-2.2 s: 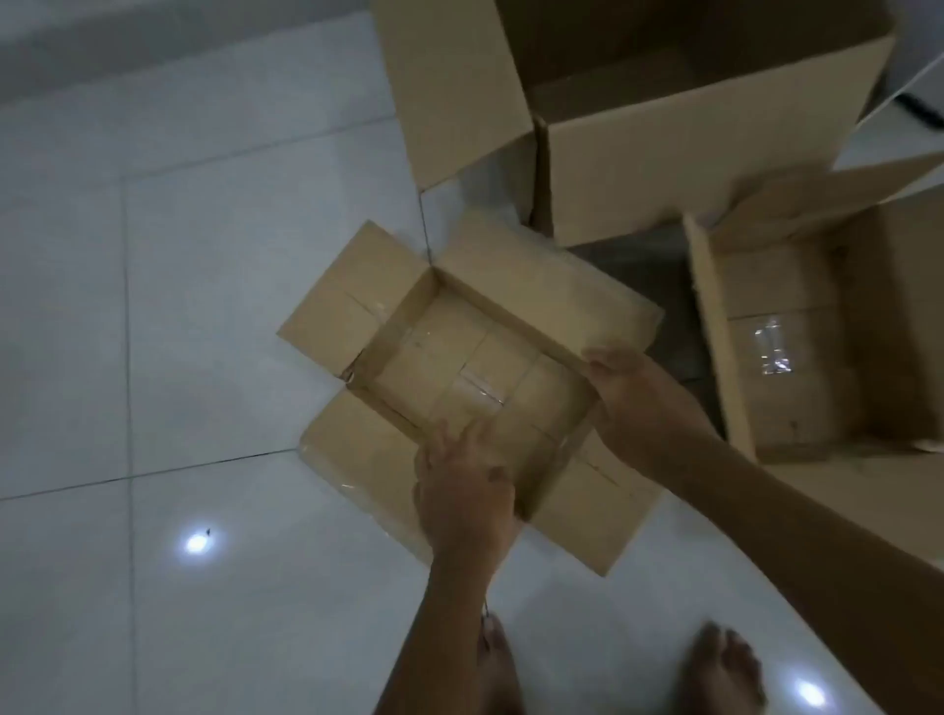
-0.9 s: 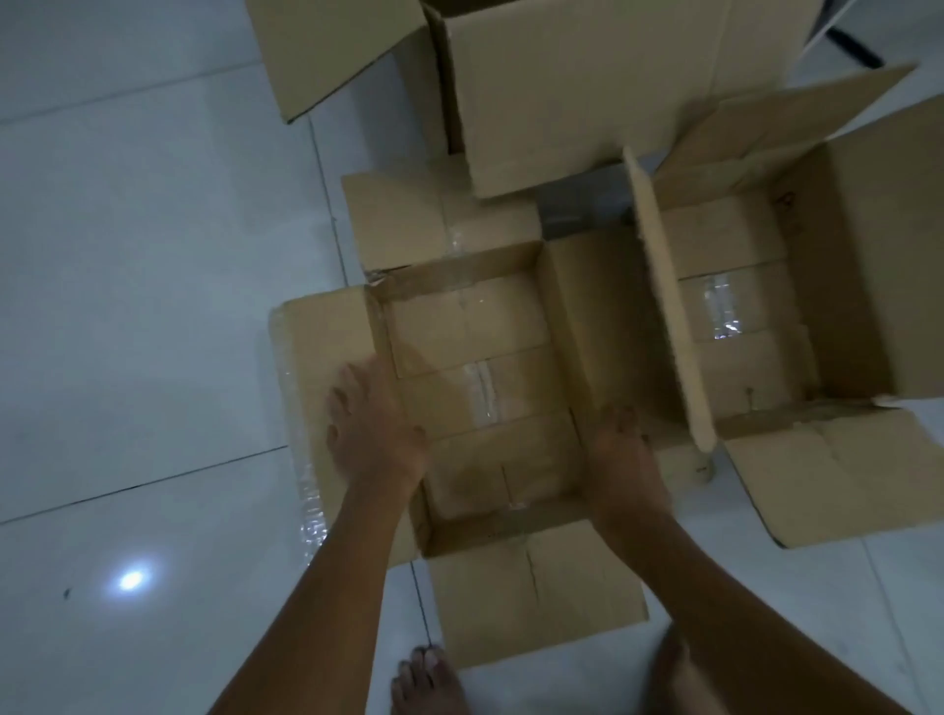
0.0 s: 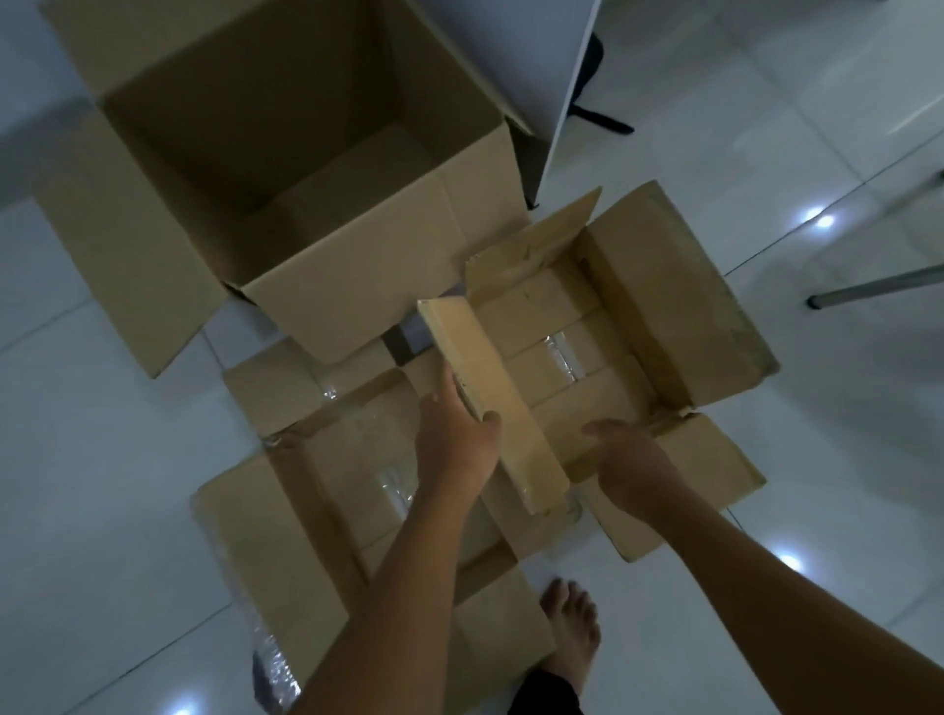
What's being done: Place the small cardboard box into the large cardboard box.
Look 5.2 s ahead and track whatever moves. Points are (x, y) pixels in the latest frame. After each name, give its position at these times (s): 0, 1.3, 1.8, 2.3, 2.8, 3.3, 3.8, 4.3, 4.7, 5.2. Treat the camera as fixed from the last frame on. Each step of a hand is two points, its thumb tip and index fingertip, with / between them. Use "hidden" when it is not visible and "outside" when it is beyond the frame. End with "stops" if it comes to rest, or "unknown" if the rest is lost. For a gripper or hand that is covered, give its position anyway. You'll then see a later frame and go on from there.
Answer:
shallow small cardboard box: (386, 494) (386, 494) (386, 494) (386, 494) (386, 494) (386, 494) (373, 507) (360, 560) outside (137, 276)
large cardboard box: (317, 162) (317, 162) (304, 131) (389, 213) stops
left hand: (493, 408)/(445, 355) (293, 272)/(274, 220) (240, 241)/(245, 222) (259, 359)/(266, 307) (339, 645)/(353, 614) (315, 603)/(280, 585) (272, 612)/(236, 613) (259, 636)/(236, 600) outside outside
right hand: (611, 460)/(583, 424) (387, 256)/(345, 186) (342, 249)/(306, 175) (388, 342)/(377, 300) (468, 596)/(462, 548) (482, 504)/(510, 475) (481, 501)/(499, 491) (432, 557)/(419, 530) outside/(390, 661) unknown

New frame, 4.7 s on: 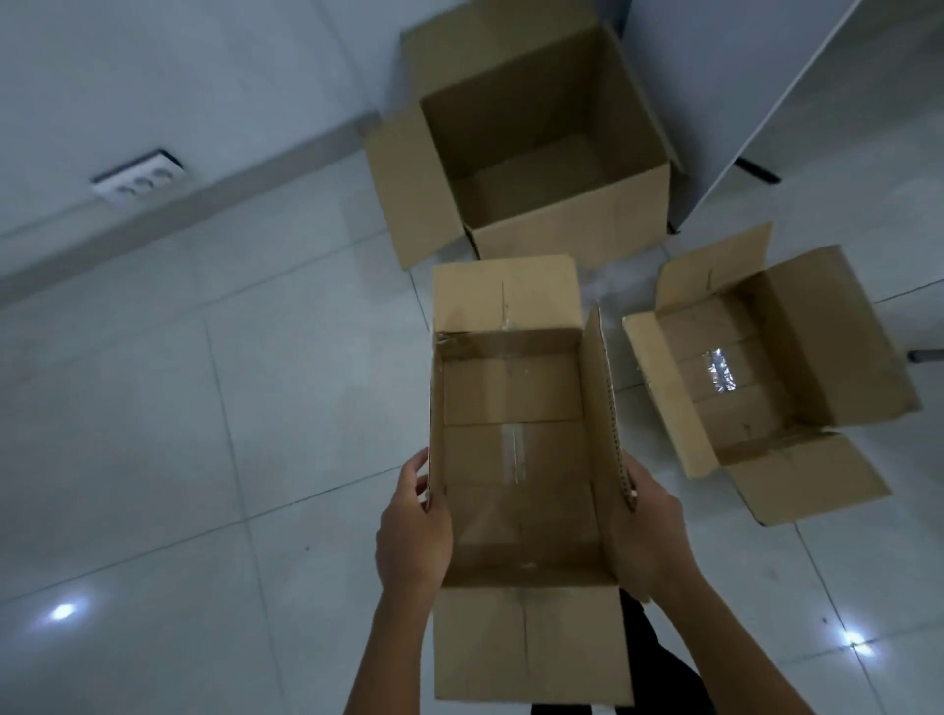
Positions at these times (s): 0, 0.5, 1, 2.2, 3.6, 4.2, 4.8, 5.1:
shallow small cardboard box: (516, 457) (586, 284) (530, 111) (522, 81) (525, 157) (525, 178) (532, 163) (532, 163)
left hand: (443, 471)/(425, 448) (461, 281)/(450, 255) (414, 61)/(404, 35) (435, 20)/outside (484, 110)/(504, 96) (469, 183)/(495, 170) (530, 116)/(529, 125) (596, 186)/(585, 197)
right hand: (609, 472)/(598, 443) (732, 288)/(705, 266) (618, 122)/(626, 113) (560, 121)/(542, 138) (537, 199)/(539, 194) (509, 222)/(518, 226) (544, 161)/(541, 167) (638, 250)/(629, 245)

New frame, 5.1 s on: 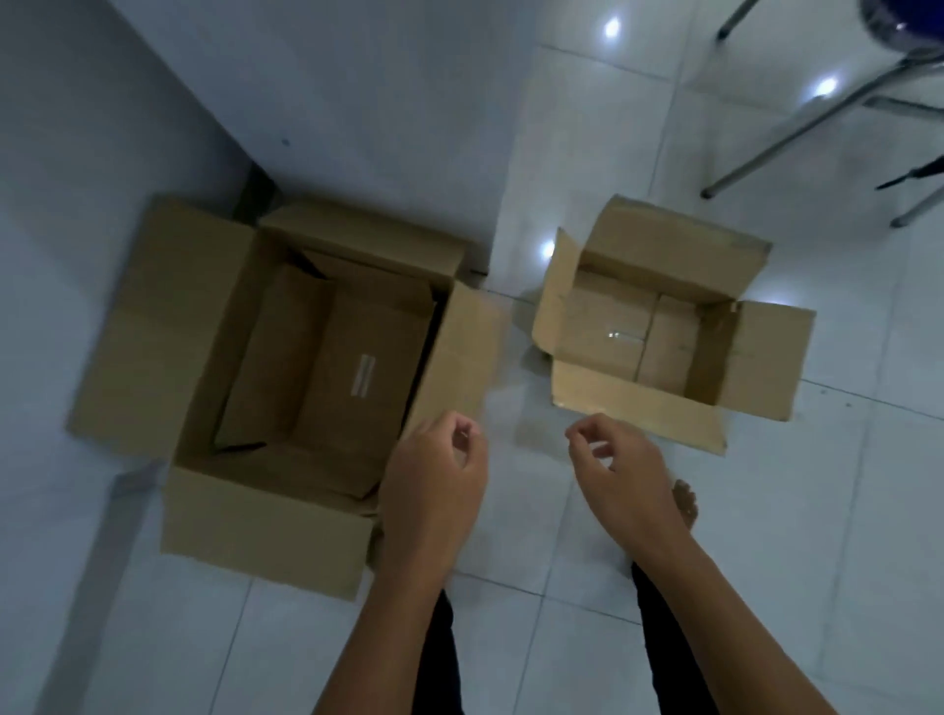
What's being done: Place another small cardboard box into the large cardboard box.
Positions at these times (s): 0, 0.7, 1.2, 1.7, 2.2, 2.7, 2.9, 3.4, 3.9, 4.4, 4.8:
small cardboard box with green print: (652, 332) (616, 329) (613, 333) (635, 374) (651, 409) (392, 433) (320, 415) (303, 379) (314, 378) (333, 371) (343, 375)
left hand: (476, 428)/(477, 443) (611, 340)/(597, 316) (557, 307)/(533, 287) (604, 345)/(598, 320) (650, 483)/(596, 445) outside/(139, 701) (74, 698)/(106, 662) (161, 548)/(165, 545) (200, 510)/(181, 512) (230, 488)/(217, 477) (275, 470)/(265, 466)
right hand: (573, 435)/(562, 439) (765, 389)/(794, 378) (752, 366)/(754, 362) (804, 402)/(786, 380) outside/(943, 378) (609, 343)/(520, 310) (393, 275)/(355, 274) (310, 254)/(300, 247) (322, 262)/(329, 256) (332, 262)/(334, 255) (352, 281)/(343, 268)

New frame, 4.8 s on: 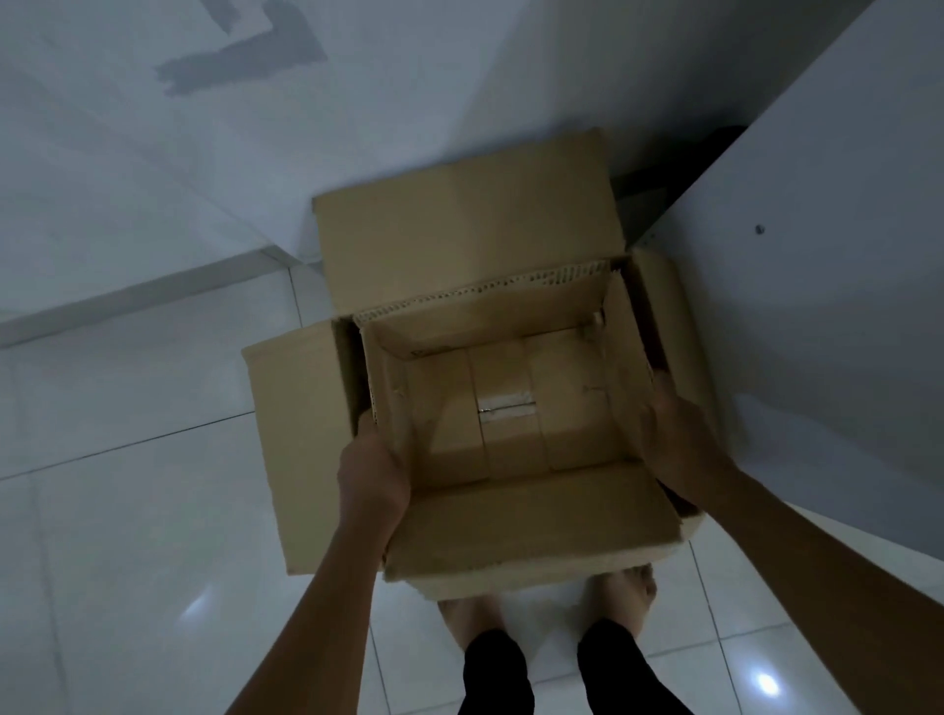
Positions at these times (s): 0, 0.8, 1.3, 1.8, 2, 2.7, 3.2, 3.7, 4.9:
large cardboard box: (501, 391) (501, 391) (501, 391) (510, 406) (514, 403) (523, 394) (527, 397) (532, 398) (537, 393)
left hand: (388, 442)/(385, 422) (416, 452)/(375, 409) (405, 485)/(412, 438) (383, 513)/(350, 489) (389, 517)/(375, 500) (409, 478)/(365, 434) (386, 415)/(348, 373) (405, 437)/(370, 404) (386, 336)/(403, 278)
right hand: (648, 407)/(648, 377) (633, 425)/(639, 396) (646, 473)/(623, 437) (689, 469)/(691, 445) (695, 466)/(699, 442) (564, 306)/(538, 258) (456, 300)/(435, 270) (474, 300)/(461, 267) (681, 366)/(697, 304)

